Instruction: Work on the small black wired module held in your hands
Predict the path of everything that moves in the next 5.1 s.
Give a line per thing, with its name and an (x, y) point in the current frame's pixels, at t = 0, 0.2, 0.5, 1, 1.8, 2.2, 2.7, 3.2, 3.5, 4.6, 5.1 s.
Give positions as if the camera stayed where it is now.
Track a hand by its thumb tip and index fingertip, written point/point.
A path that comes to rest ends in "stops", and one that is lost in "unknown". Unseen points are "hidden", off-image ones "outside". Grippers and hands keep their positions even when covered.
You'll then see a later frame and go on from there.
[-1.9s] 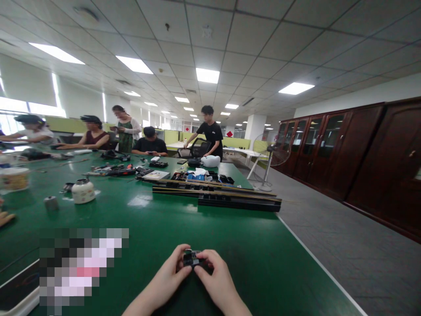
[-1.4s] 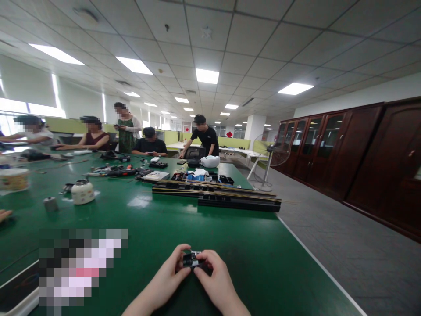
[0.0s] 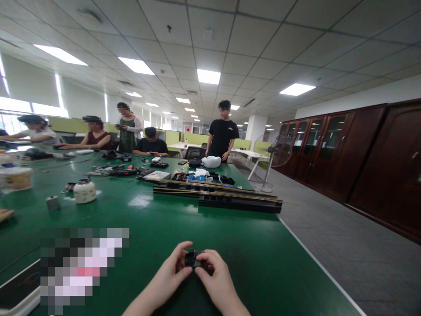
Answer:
left hand: (189, 269)/(192, 245) (190, 269)/(193, 249) (190, 270)/(192, 248) (190, 269)/(194, 249) (191, 269)/(193, 250) (190, 269)/(193, 251) (189, 270)/(193, 250) (190, 271)/(192, 247) (189, 271)/(193, 252) stops

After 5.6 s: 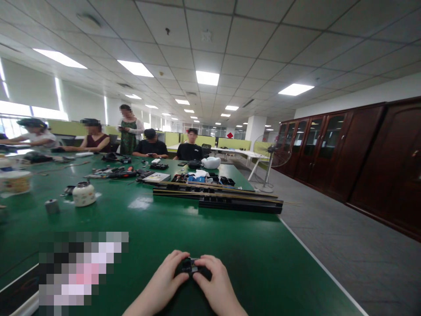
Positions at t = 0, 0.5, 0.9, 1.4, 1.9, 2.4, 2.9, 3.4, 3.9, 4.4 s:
small black wired module: (188, 266) (187, 269) (187, 269) (190, 268) (188, 268) (188, 268) (189, 267) (187, 268) (192, 268) (192, 258)
small silver and black metal part: (194, 268) (193, 270) (193, 270) (203, 261) (226, 243) (226, 242) (198, 264) (192, 272) (192, 270) (194, 260)
right hand: (196, 275)/(194, 265) (196, 279)/(192, 269) (195, 280)/(191, 270) (206, 263)/(203, 256) (226, 246)/(227, 238) (226, 246)/(226, 237) (200, 268)/(197, 260) (195, 278)/(190, 269) (199, 276)/(195, 260) (200, 265)/(200, 248)

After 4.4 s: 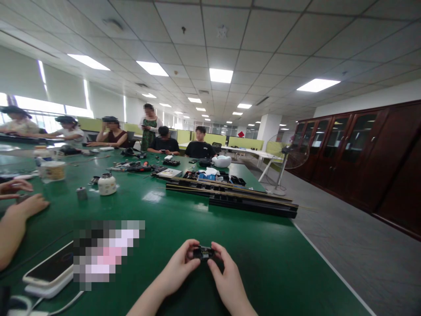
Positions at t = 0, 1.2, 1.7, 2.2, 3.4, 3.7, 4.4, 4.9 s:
small black wired module: (203, 253) (203, 254) (204, 255) (202, 255) (201, 262) stops
small silver and black metal part: (205, 255) (206, 257) (207, 258) (206, 258) (204, 263) stops
left hand: (199, 262)/(201, 245) (201, 264)/(200, 244) (200, 266)/(200, 246) (201, 264)/(200, 246) (193, 270)/(200, 254) (192, 270)/(200, 252) (192, 271)/(199, 254) (192, 272)/(198, 251)
right hand: (211, 260)/(211, 244) (208, 265)/(211, 246) (210, 263)/(209, 247) (209, 264)/(206, 255) (207, 270)/(204, 258) stops

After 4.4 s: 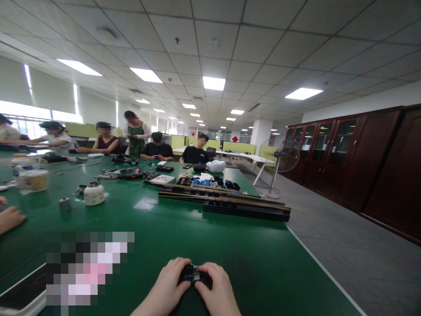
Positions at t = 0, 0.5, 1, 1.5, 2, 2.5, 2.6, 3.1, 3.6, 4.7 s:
small black wired module: (193, 274) (192, 272) (191, 274) (192, 274) (192, 274) (192, 273) (192, 273) (190, 273) (190, 274) (195, 264)
small silver and black metal part: (197, 276) (196, 276) (197, 276) (211, 260) (226, 252) (223, 254) (217, 261) (197, 274) (196, 277) (198, 266)
left hand: (184, 285)/(192, 266) (183, 286)/(191, 262) (185, 284)/(192, 264) (184, 284)/(192, 264) (184, 285)/(192, 265) (183, 284)/(192, 261) (183, 284)/(192, 260) (182, 284)/(192, 262) (184, 284)/(193, 263) (191, 265)/(189, 246)
right hand: (201, 284)/(197, 272) (201, 283)/(197, 272) (199, 282)/(196, 275) (212, 264)/(211, 255) (226, 254)/(227, 245) (223, 258)/(223, 246) (218, 264)/(218, 251) (199, 278)/(195, 271) (199, 285)/(194, 273) (204, 271)/(202, 258)

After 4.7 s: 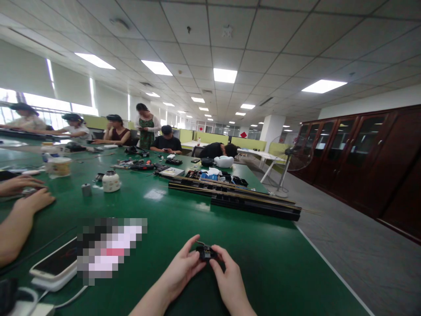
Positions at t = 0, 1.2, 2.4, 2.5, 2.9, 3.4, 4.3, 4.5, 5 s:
small silver and black metal part: (207, 255) (209, 253) (209, 254) (209, 255) (210, 256) (225, 247) (244, 244) (243, 243) (219, 252)
right hand: (213, 260)/(211, 248) (214, 257)/(211, 248) (211, 263)/(209, 250) (212, 263)/(209, 251) (213, 260)/(208, 252) (226, 250)/(224, 242) (243, 246)/(244, 238) (243, 246)/(242, 239) (221, 255)/(219, 248)

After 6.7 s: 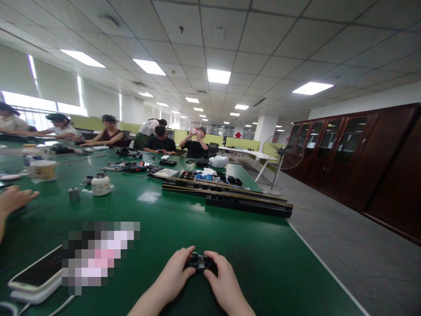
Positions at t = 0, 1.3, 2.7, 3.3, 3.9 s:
right hand: (209, 272)/(204, 254) (210, 273)/(205, 253) (205, 275)/(200, 263) stops

